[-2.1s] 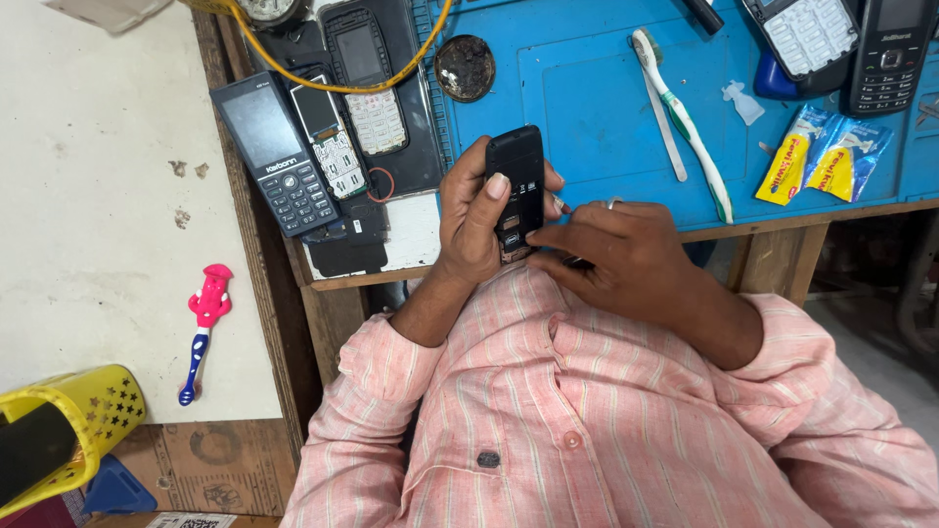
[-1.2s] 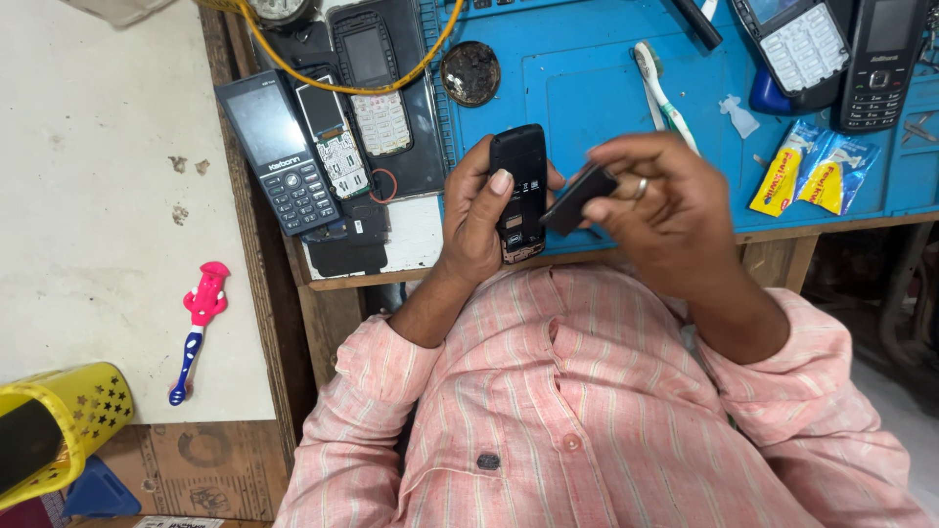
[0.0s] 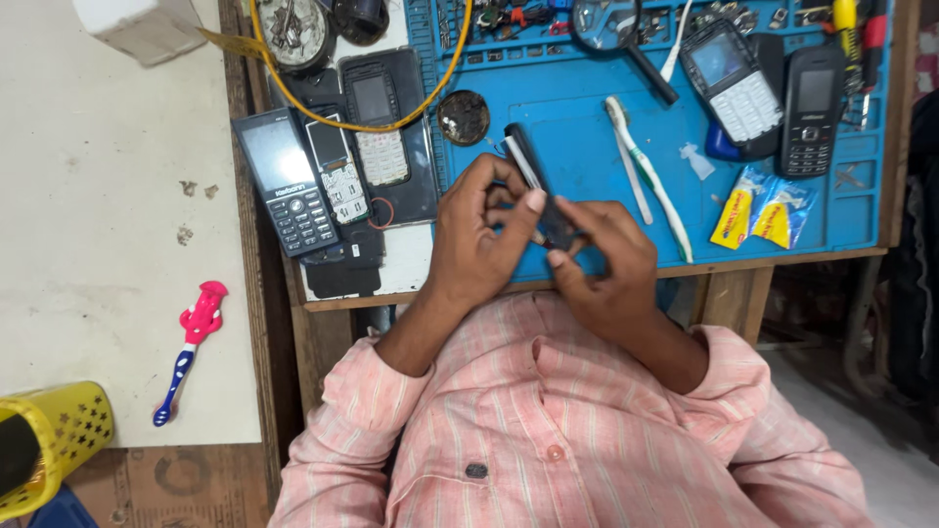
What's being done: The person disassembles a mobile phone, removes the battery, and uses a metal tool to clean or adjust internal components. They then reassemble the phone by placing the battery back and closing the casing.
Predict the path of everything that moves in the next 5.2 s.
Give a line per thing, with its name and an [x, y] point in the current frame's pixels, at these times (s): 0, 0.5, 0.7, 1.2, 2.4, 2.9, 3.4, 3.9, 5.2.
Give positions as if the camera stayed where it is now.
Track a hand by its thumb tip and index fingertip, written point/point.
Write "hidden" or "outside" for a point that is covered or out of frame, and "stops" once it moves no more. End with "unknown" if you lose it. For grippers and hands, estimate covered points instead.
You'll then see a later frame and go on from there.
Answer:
black phone with exposed keypad: [537, 188] [573, 188] [576, 186] [575, 191] [576, 200] stops
left hand: [538, 194]/[521, 195] [568, 226]/[530, 175] [568, 225]/[524, 157] [574, 227]/[560, 224] stops
right hand: [553, 251]/[562, 201] [598, 217]/[586, 214] [601, 218]/[589, 214] [598, 218]/[589, 213] [596, 221]/[600, 224] stops

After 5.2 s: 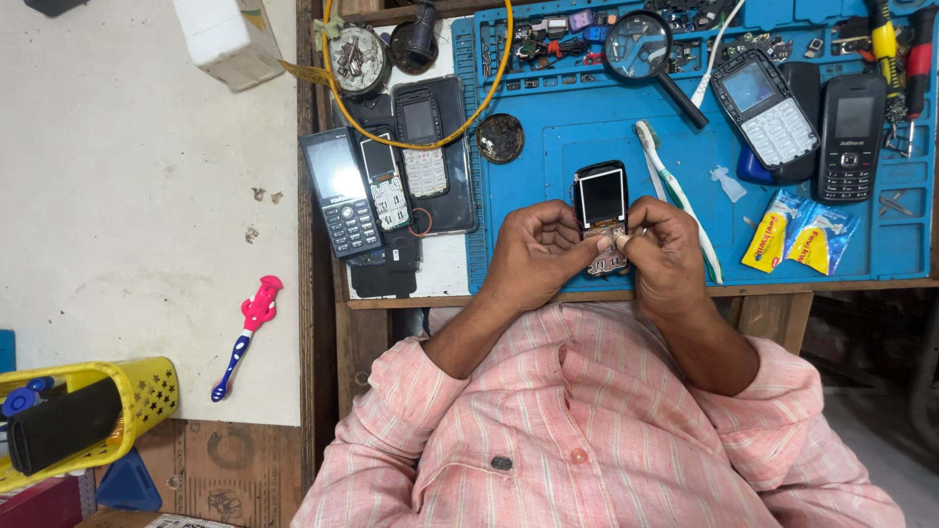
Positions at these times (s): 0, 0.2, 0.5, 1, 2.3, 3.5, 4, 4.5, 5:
black phone with exposed keypad: [603, 217] [602, 218] [602, 218] [602, 219] [601, 217] [601, 219] [591, 142] [562, 129] [536, 113]
flat black phone battery: hidden hidden hidden hidden hidden hidden hidden [558, 145] [532, 130]
left hand: [605, 244]/[592, 238] [604, 243]/[591, 241] [604, 243]/[591, 241] [605, 245]/[589, 243] [605, 243]/[589, 238] [610, 244]/[598, 236] [608, 182]/[567, 87] [529, 120]/[588, 118] [503, 115]/[560, 105]
right hand: [622, 238]/[625, 238] [622, 239]/[624, 239] [623, 239]/[623, 240] [624, 239]/[625, 241] [621, 238]/[626, 241] [618, 235]/[620, 239] [598, 182]/[615, 147] [548, 200]/[578, 100] [522, 170]/[546, 86]

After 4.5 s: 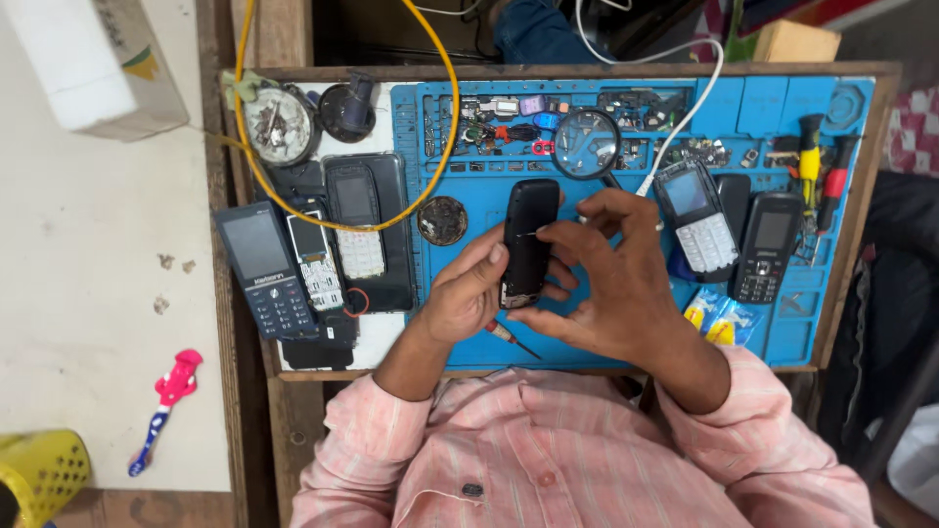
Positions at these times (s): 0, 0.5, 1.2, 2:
black phone with exposed keypad: [528, 243] [501, 221] [469, 198] [491, 264]
flat black phone battery: [525, 264] [497, 243] [549, 257] [567, 268]
left hand: [496, 242]/[554, 223] [466, 232]/[523, 203] [435, 202]/[493, 164] [518, 292]/[487, 217]
right hand: [516, 313]/[548, 230] [487, 278]/[513, 211] [539, 258]/[577, 233] [550, 224]/[531, 243]

